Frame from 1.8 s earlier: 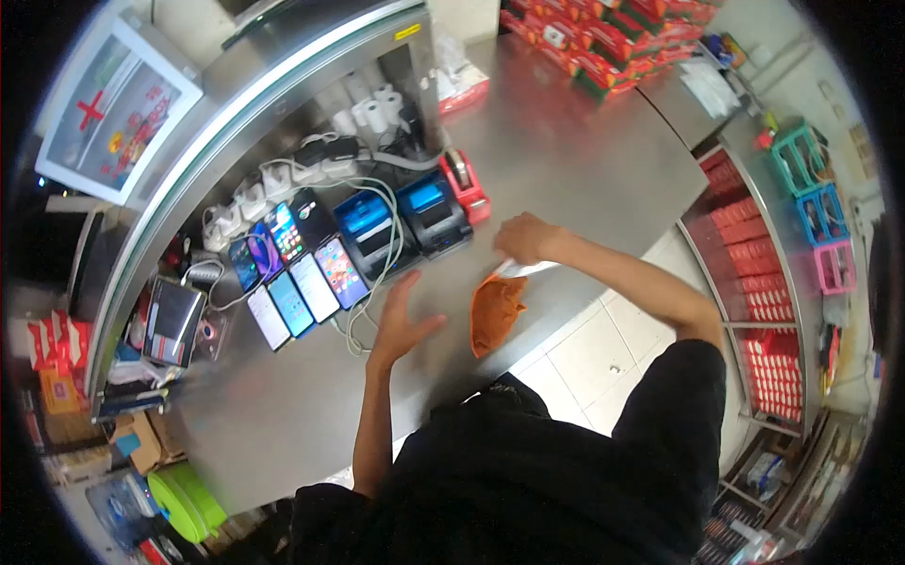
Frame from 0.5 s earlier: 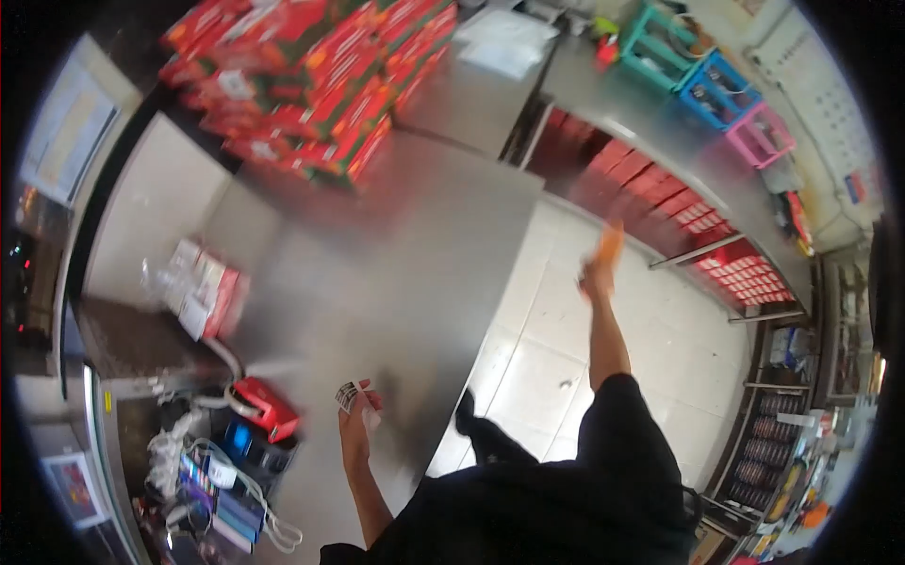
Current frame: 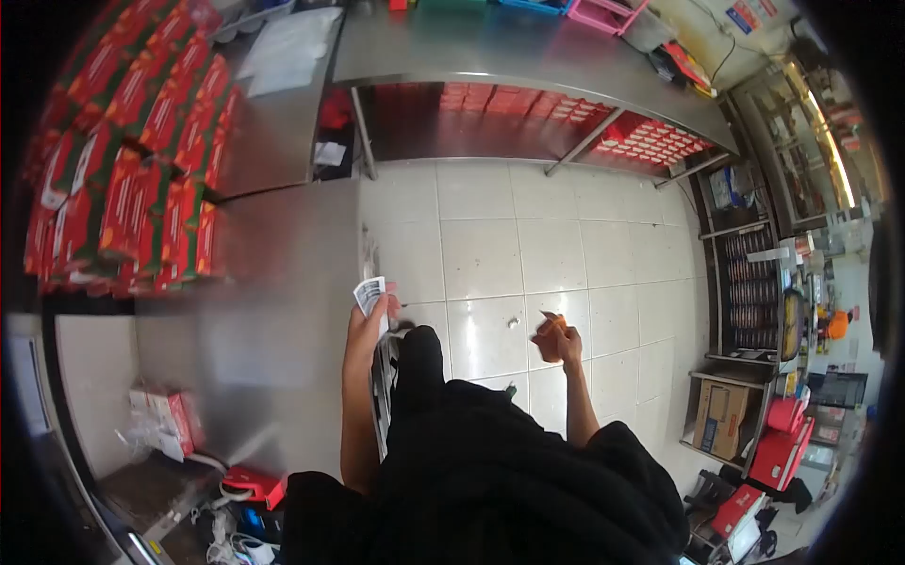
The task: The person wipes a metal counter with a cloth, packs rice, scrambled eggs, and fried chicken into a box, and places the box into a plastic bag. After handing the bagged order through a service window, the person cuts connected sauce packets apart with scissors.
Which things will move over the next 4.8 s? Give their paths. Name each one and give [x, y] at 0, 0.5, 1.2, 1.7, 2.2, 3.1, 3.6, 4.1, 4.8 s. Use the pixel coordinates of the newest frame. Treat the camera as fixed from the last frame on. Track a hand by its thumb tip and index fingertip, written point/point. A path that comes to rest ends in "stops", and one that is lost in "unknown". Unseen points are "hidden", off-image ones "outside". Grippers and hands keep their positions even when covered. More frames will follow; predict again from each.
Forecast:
orange cloth: [549, 338] [500, 174] [505, 138] [416, 165] [398, 126] [650, 168] [708, 180] [736, 148] [732, 146]
long paper order receipt: [373, 301] [485, 166] [354, 117] [348, 118] [347, 118] [652, 156] [689, 156] [739, 117] [716, 108]
left hand: [384, 295]/[393, 289] [495, 166]/[495, 168] [363, 105]/[349, 113] [357, 109]/[346, 113] [358, 108]/[340, 115] [659, 163]/[655, 160] [692, 166]/[688, 161] [744, 124]/[743, 122] [720, 111]/[715, 109]
right hand: [555, 323]/[553, 325] [506, 167]/[510, 173] [499, 131]/[501, 124] [408, 157]/[404, 151] [392, 147]/[393, 137] [661, 166]/[664, 167] [728, 177]/[726, 177] [737, 184]/[739, 187] [749, 149]/[748, 148]

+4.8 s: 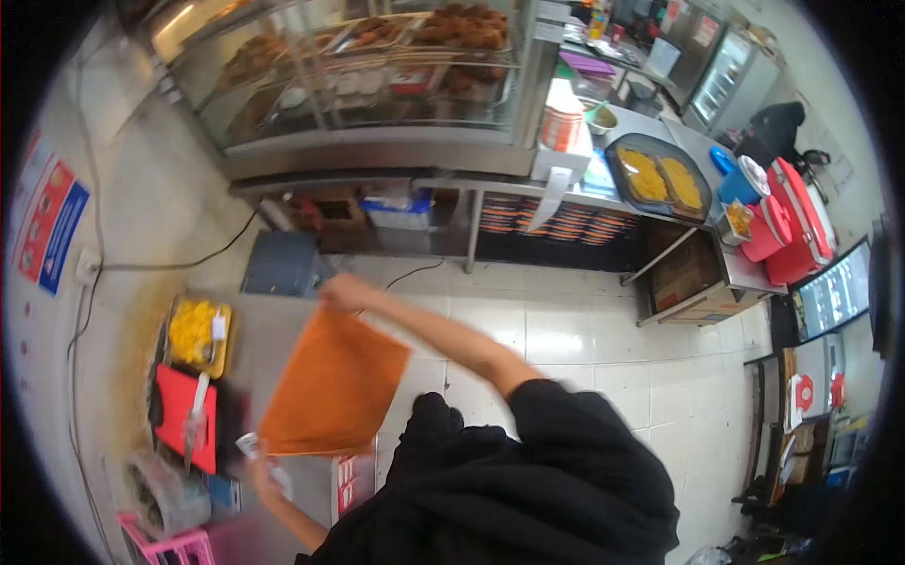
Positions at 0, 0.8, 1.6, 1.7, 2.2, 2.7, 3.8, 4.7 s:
orange cloth: [332, 384] [277, 366] stops
long paper order receipt: [263, 460] [542, 179] [547, 190] [547, 188] [545, 187] [537, 197] [704, 166] [726, 153]
small white label sticker: hidden [560, 178] [565, 171] [566, 167] [568, 166] [566, 175] [707, 152] [734, 142]
left hand: [264, 444]/[262, 447] [549, 180]/[546, 182] [562, 184]/[557, 185] [562, 184]/[557, 185] [558, 186]/[557, 186] [550, 192]/[547, 190] [707, 158]/[703, 155] [733, 161]/[733, 142]
right hand: [330, 304]/[328, 303] [567, 191]/[575, 187] [578, 183]/[582, 177] [576, 176]/[578, 169] [562, 183]/[568, 184] [578, 181]/[578, 184] [781, 177]/[782, 178] [827, 243]/[829, 249]

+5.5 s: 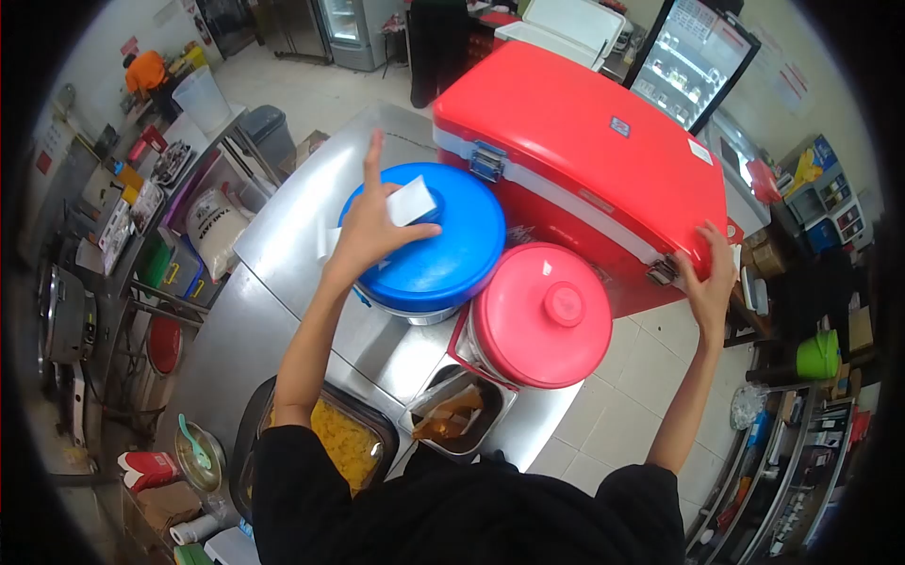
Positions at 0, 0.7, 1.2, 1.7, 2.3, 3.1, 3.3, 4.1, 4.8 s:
long paper order receipt: [396, 209] hidden hidden [675, 57] outside hidden hidden hidden hidden
round blue lid: [424, 234] [458, 237] [458, 237] [458, 237] hidden hidden hidden hidden hidden
red cooler lid: [587, 141] [698, 77] [699, 94] [700, 112] outside hidden hidden hidden hidden
wrapped rice ball: hidden [690, 240] [698, 268] [704, 291] outside outside stops
right hand: [689, 250]/[704, 228] [785, 113]/[797, 107] unknown

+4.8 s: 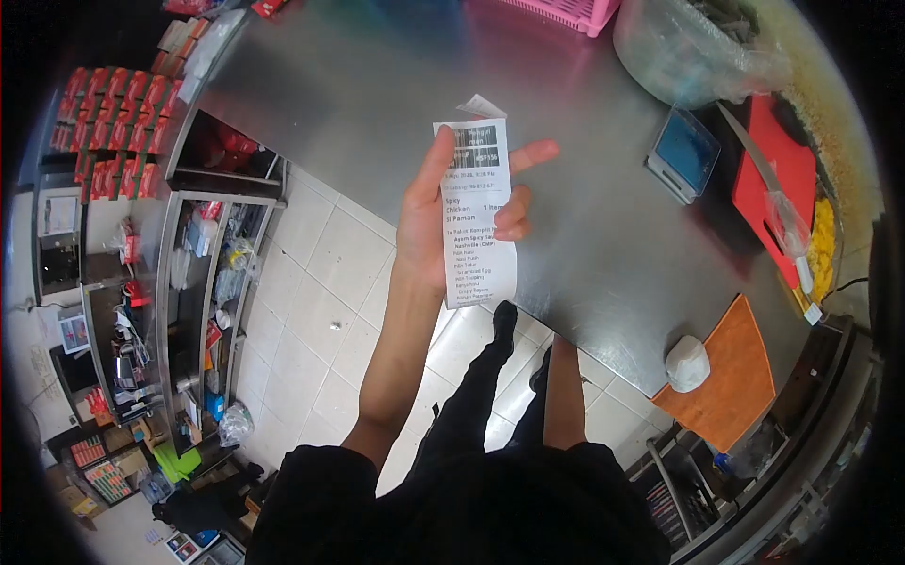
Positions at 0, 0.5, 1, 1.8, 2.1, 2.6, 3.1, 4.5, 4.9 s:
long paper order receipt: [477, 215] [313, 341] [385, 359] [387, 387] [365, 450] [349, 458] [322, 553] [266, 502] [349, 482]
small white label sticker: [481, 107] [272, 281] [360, 331] [305, 321] [193, 373] hidden hidden [193, 462] [351, 418]
red and white takeaway box: hidden hidden [536, 224] [459, 431] [415, 476] [273, 437] [406, 474] [497, 294] [608, 343]
left hand: [435, 137]/[497, 137] [270, 316]/[281, 286] [358, 351]/[363, 335] [407, 419]/[344, 327] [407, 465]/[242, 384] [265, 434]/[278, 395] [286, 564]/[297, 564] [222, 494]/[215, 467] [330, 477]/[348, 409]
right hand: [584, 289]/[576, 279] [520, 296]/[541, 283] [532, 234]/[541, 216] [542, 341]/[554, 292] [438, 443]/[522, 362] [245, 435]/[249, 405] [385, 461]/[369, 464] [560, 266]/[529, 212] [538, 245]/[544, 173]

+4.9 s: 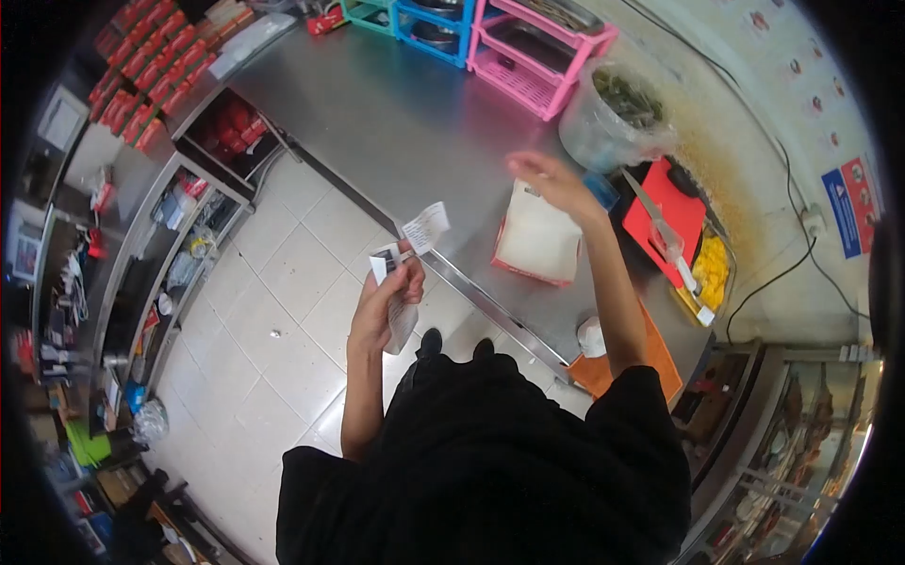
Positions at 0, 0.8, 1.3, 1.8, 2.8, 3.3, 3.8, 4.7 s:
long paper order receipt: [394, 294] [522, 211] [541, 207] [522, 224] [462, 182] [481, 46] [458, 67] [429, 146]
small white label sticker: [426, 227] [650, 246] [611, 205] [599, 231] hidden hidden hidden hidden
red and white takeaway box: [539, 236] [563, 208] [596, 232] [590, 222] [531, 192] stops
green leaf piece: hidden hidden hidden hidden hidden hidden outside [543, 164]
left hand: [400, 264]/[409, 241] [543, 218]/[533, 209] [575, 215]/[566, 209] [552, 242]/[560, 230] [454, 149]/[465, 139] [470, 14]/[509, 13] [461, 34]/[482, 33] [430, 105]/[447, 104]
right hand: [511, 177]/[513, 161] [656, 251]/[653, 260] [621, 211]/[627, 213] [629, 293]/[652, 274] [567, 150]/[568, 134] [660, 85]/[662, 83] outside [559, 137]/[555, 132]

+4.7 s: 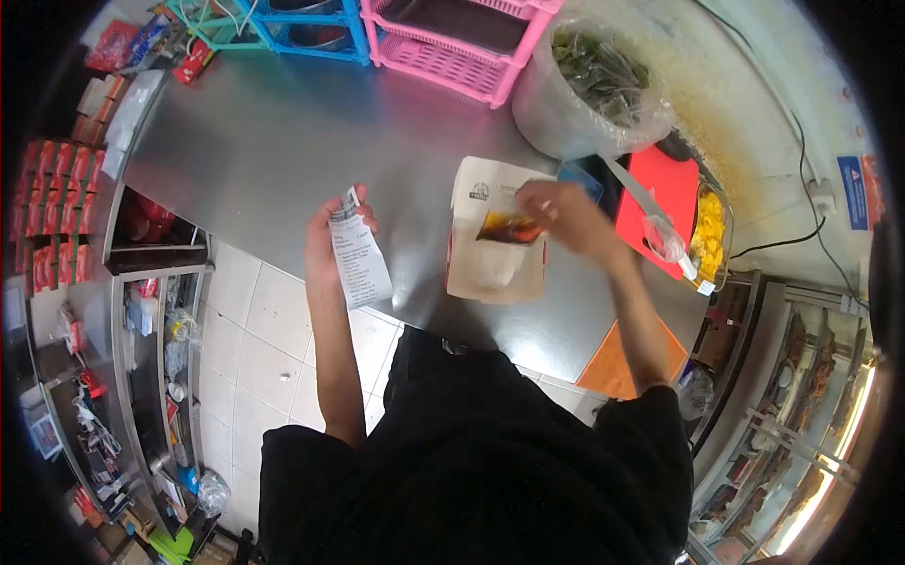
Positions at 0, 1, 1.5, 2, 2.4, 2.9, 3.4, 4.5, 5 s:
long paper order receipt: [359, 254] [455, 302] [484, 300] stops
red and white takeaway box: [496, 243] [493, 214] [506, 211] [506, 211] [506, 211] [506, 211] [506, 211] [510, 221] [521, 230]
metal scoop: hidden hidden [710, 274] [703, 258] [699, 255] [701, 261] [731, 250] [637, 242] [723, 272]
portion of scrambled egg: hidden hidden hidden hidden hidden [674, 251] [715, 235] [463, 245] [463, 245]
left hand: [338, 199]/[360, 185] [462, 287]/[464, 269] [561, 301]/[558, 291] [690, 297]/[685, 300] [684, 267]/[680, 268] [686, 280]/[683, 282] [487, 228]/[478, 225] [463, 197]/[458, 209] [481, 222]/[463, 221]
right hand: [531, 204]/[523, 193] [539, 256]/[539, 264] [698, 294]/[696, 290] [712, 264]/[711, 263] [696, 266]/[696, 264] [709, 268]/[702, 267] [735, 265]/[730, 265] [647, 269]/[637, 273] [717, 284]/[713, 282]

